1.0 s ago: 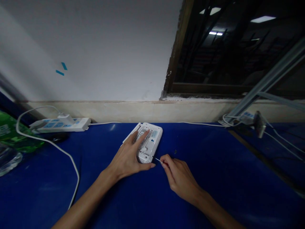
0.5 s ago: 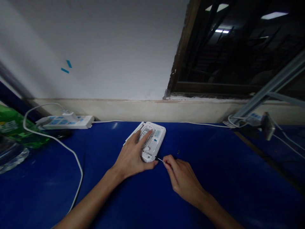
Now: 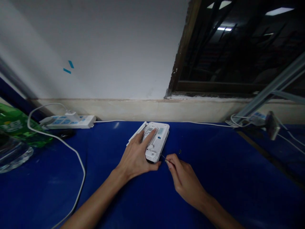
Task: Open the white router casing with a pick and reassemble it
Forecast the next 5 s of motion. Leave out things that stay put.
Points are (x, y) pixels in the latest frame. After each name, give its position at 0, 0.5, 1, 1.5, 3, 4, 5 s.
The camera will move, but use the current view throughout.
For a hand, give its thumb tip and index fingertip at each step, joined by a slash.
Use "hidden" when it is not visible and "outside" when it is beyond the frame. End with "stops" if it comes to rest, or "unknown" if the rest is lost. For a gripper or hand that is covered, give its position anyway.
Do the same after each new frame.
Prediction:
white router casing base: (153, 146) (151, 146) (151, 148) (150, 148) (145, 151) (149, 157) (148, 158)
white vented router cover: (154, 141) (151, 142) (151, 142) (150, 143) (144, 136) (131, 134) (133, 140)
small screwdriver with red and blue handle: (168, 161) (178, 151) (177, 140) (172, 145) hidden hidden hidden
left hand: (157, 163)/(154, 129) (140, 167)/(152, 133) (139, 162)/(152, 131) (137, 163)/(150, 129) (134, 139)/(140, 129) (125, 129)/(123, 122) (127, 134)/(124, 129)
right hand: (168, 163)/(165, 165) (172, 150)/(171, 147) (173, 143)/(171, 135) (173, 142)/(167, 138) (161, 154)/(160, 126) (168, 170)/(160, 141) (144, 132)/(141, 131)

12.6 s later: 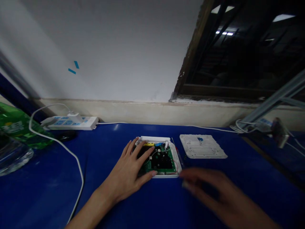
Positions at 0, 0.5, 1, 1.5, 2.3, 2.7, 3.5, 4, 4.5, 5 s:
small screwdriver with red and blue handle: (178, 151) (178, 150) (178, 147) (166, 150) (174, 146) (170, 150) (165, 153) (172, 148) (166, 151) (164, 161)
left hand: (155, 172)/(155, 147) (164, 159)/(165, 143) (160, 155)/(162, 143) (164, 152)/(164, 154) (152, 150)/(159, 145) (154, 154)/(165, 146) (159, 155)/(160, 146) (152, 150)/(157, 148) (155, 155)/(160, 152) (165, 167)/(165, 162)
right hand: (188, 169)/(177, 162) (179, 151)/(180, 149) (177, 147)/(177, 145) (168, 154)/(168, 150) (175, 147)/(174, 145) (172, 152)/(167, 148) (173, 156)/(170, 151) (176, 150)/(174, 145) (172, 154)/(169, 150) (168, 164)/(162, 160)

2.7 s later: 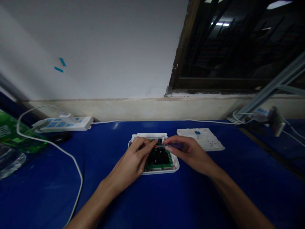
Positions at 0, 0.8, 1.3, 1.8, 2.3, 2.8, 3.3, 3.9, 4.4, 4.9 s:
small screwdriver with red and blue handle: (165, 145) (160, 149) (167, 143) (162, 147) (160, 156) (180, 147) (183, 161) (186, 160) (188, 145) (177, 142)
left hand: (150, 151)/(160, 141) (154, 152)/(155, 142) (147, 147)/(152, 144) (151, 152)/(156, 148) (161, 162)/(161, 158) (151, 148)/(153, 143) (158, 177)/(158, 145) (157, 167)/(158, 143) (155, 168)/(156, 140) (155, 169)/(155, 141)
right hand: (167, 147)/(163, 144) (168, 151)/(165, 147) (171, 145)/(170, 140) (167, 150)/(165, 146) (163, 159)/(157, 156) (179, 149)/(177, 148) (188, 162)/(185, 165) (184, 161)/(186, 164) (189, 146)/(190, 148) (175, 142)/(174, 143)

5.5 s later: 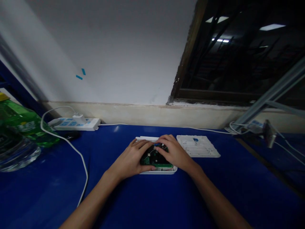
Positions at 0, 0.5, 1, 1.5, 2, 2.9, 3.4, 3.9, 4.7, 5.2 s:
green circuit board: (153, 157) (153, 157) (153, 157) (153, 155) (153, 156) (150, 152) (147, 146) (153, 151) (155, 154) (149, 154)
left hand: (155, 169)/(156, 145) (156, 170)/(151, 146) (156, 169)/(151, 147) (155, 169)/(151, 146) (155, 170)/(151, 142) (143, 142)/(140, 131) (139, 137)/(135, 132) (140, 157)/(144, 143) (142, 153)/(147, 150) (145, 145)/(144, 143)
right hand: (158, 147)/(156, 144) (157, 148)/(157, 149) (162, 153)/(164, 152) (165, 148)/(163, 146) (164, 148)/(163, 149) (164, 147)/(168, 143) (167, 146)/(171, 144) (167, 153)/(161, 148) (169, 149)/(164, 143) (163, 151)/(169, 155)

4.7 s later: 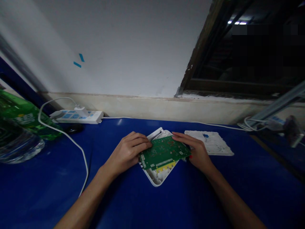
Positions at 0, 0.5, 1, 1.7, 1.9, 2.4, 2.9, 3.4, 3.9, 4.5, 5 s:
white router casing base: (159, 159) (159, 159) (159, 159) (159, 159) (159, 159) (151, 157) stops
green circuit board: (163, 152) (157, 151) (154, 148) (153, 160) (149, 153) (150, 159) stops
left hand: (149, 150)/(154, 147) (151, 142)/(150, 139) (151, 137)/(150, 136) (148, 143)/(147, 138) (148, 136)/(146, 131) (145, 140)/(143, 138) (143, 142)/(142, 136) (135, 139)/(136, 140) (134, 137)/(135, 141) (143, 152)/(140, 141) (141, 173)/(143, 142)
right hand: (177, 146)/(172, 139) (171, 148)/(177, 152) (169, 154)/(176, 163) (174, 152)/(181, 164) (174, 154)/(180, 163) (166, 150)/(164, 146) (164, 148)/(164, 149) stops

